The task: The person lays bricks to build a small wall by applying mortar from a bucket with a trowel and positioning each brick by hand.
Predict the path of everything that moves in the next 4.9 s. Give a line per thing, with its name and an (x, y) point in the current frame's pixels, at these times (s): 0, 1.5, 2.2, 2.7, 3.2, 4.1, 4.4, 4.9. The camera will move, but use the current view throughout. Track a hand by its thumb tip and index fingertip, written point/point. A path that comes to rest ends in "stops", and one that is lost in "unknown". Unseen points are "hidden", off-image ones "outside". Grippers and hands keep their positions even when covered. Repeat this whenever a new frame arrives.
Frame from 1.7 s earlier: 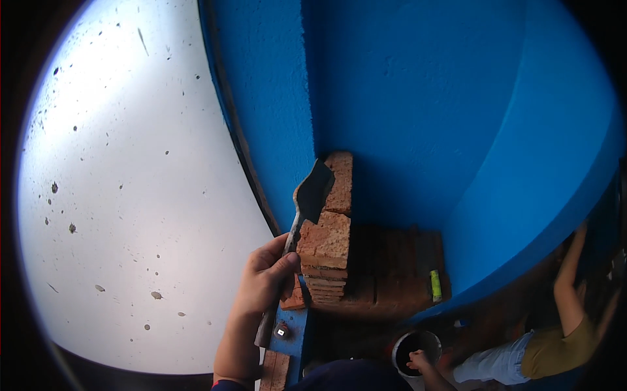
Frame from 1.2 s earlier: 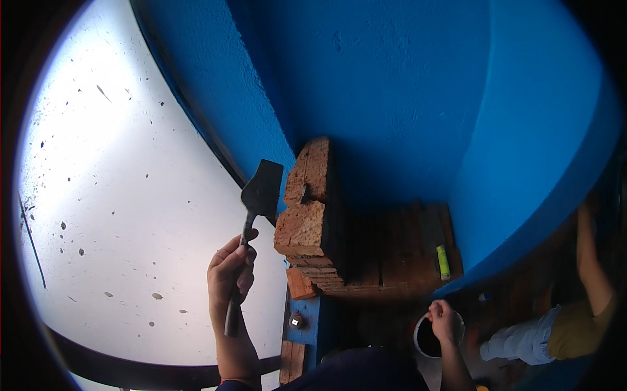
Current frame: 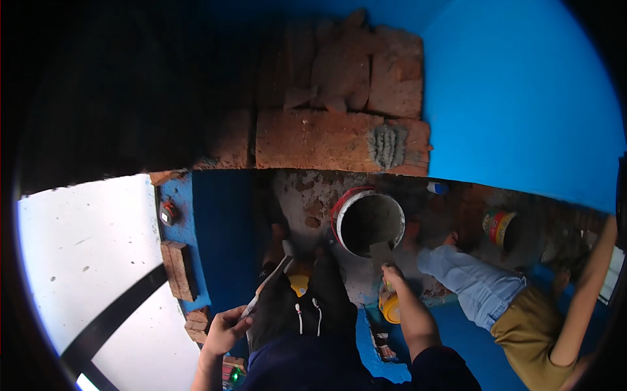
all-metal brick trowel: (265, 283) (160, 316) hidden hidden hidden hidden hidden (48, 205)
green-handled square trowel: (383, 260) (379, 247) hidden hidden hidden hidden hidden hidden
left hand: (251, 322)/(254, 314) (174, 340)/(174, 324) unknown

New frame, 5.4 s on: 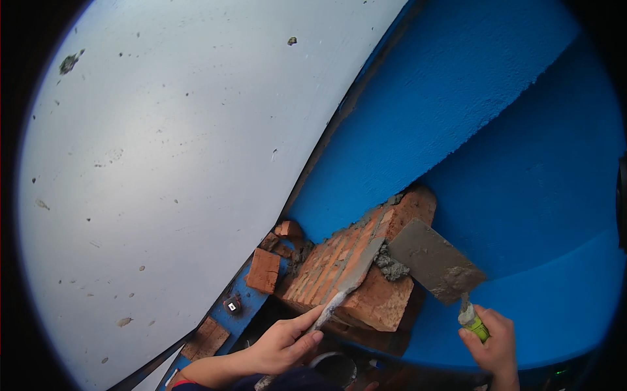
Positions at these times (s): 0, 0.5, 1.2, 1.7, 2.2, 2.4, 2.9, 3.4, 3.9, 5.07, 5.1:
all-metal brick trowel: (336, 302) (320, 309) (323, 305) (301, 314) (282, 315) (280, 316) (285, 309) (292, 296) (357, 280) (288, 254) (285, 256)
green-handled square trowel: (444, 269) (449, 265) (459, 270) (436, 224) (404, 223) (421, 200) (440, 202) (460, 285) (466, 269) (457, 324) (441, 336)
left hand: (320, 336)/(328, 307) (302, 341)/(308, 311) (307, 335)/(313, 303) (287, 343)/(294, 317) (276, 347)/(276, 319) (271, 345)/(272, 318) (275, 341)/(279, 314) (276, 337)/(286, 305) (328, 311)/(355, 295) (293, 284)/(297, 260) (279, 292)/(281, 264)
right hand: (466, 330)/(475, 310) (465, 331)/(476, 312) (472, 334)/(479, 319) (496, 254)/(499, 217) (390, 217)/(408, 206) (383, 208)/(399, 194) (476, 192)/(491, 181) (497, 308)/(493, 300) (437, 341)/(448, 327) (429, 350)/(438, 345) (414, 365)/(422, 360)

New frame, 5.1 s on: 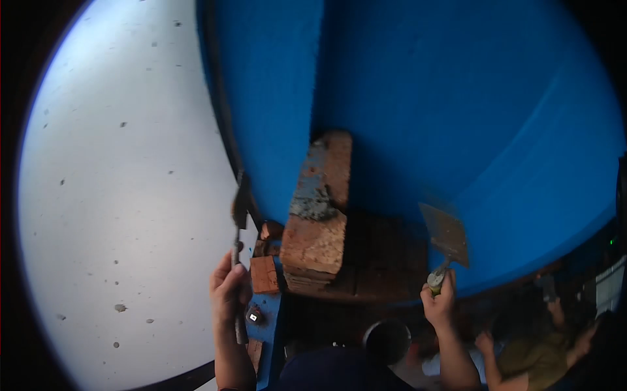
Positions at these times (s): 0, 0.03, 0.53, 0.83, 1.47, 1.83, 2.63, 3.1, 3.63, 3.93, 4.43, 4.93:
all-metal brick trowel: (237, 239) (235, 242) (263, 361) (298, 384) (301, 388) (300, 382) (250, 321) (281, 200) (288, 194) (288, 231) (294, 255) (288, 244)
green-handled square trowel: (447, 241) (442, 261) (396, 363) (391, 354) (379, 340) (388, 343) (412, 339) (418, 203) (388, 143) (374, 151) (383, 166) (372, 164)
left hand: (249, 261)/(250, 243) (241, 271)/(239, 250) (284, 371)/(285, 377) (313, 389)/outside outside (315, 388)/outside (261, 338)/(252, 317) (280, 211)/(290, 201) (289, 199)/(295, 206) (291, 196)/(298, 199) (298, 201)/(310, 194) (296, 205)/(307, 200)
right hand: (431, 281)/(437, 272) (428, 302)/(434, 294) (396, 370)/(401, 376) (388, 354)/(390, 363) (381, 340)/(378, 345) (383, 351)/(380, 357) (424, 359)/(420, 363) (444, 241)/(436, 250) (398, 191)/(411, 176) (399, 189)/(403, 172) (404, 202)/(408, 187) (407, 174)/(414, 169)

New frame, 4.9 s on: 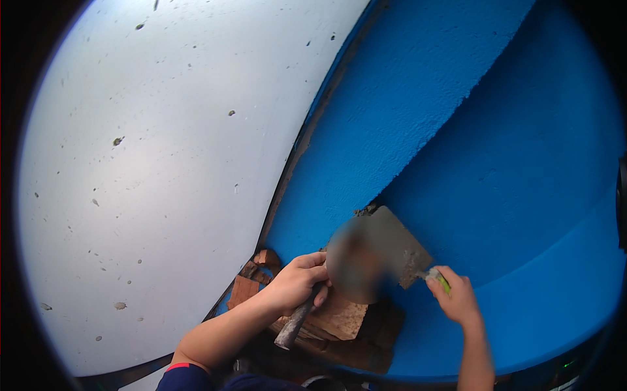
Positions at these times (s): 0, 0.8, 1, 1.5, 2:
all-metal brick trowel: (310, 300) (330, 258) (331, 259) (312, 274) (283, 290)
green-handled square trowel: (405, 253) (416, 237) (405, 233) (415, 245) (418, 237)
left hand: (333, 269)/(342, 267) (328, 268)/(339, 262) (331, 268)/(340, 260) (309, 290)/(318, 284) (275, 311)/(289, 292)
right hand: (432, 276)/(436, 271) (449, 235)/(451, 249) (437, 231)/(442, 246) (454, 240)/(460, 258) (468, 232)/(474, 239)

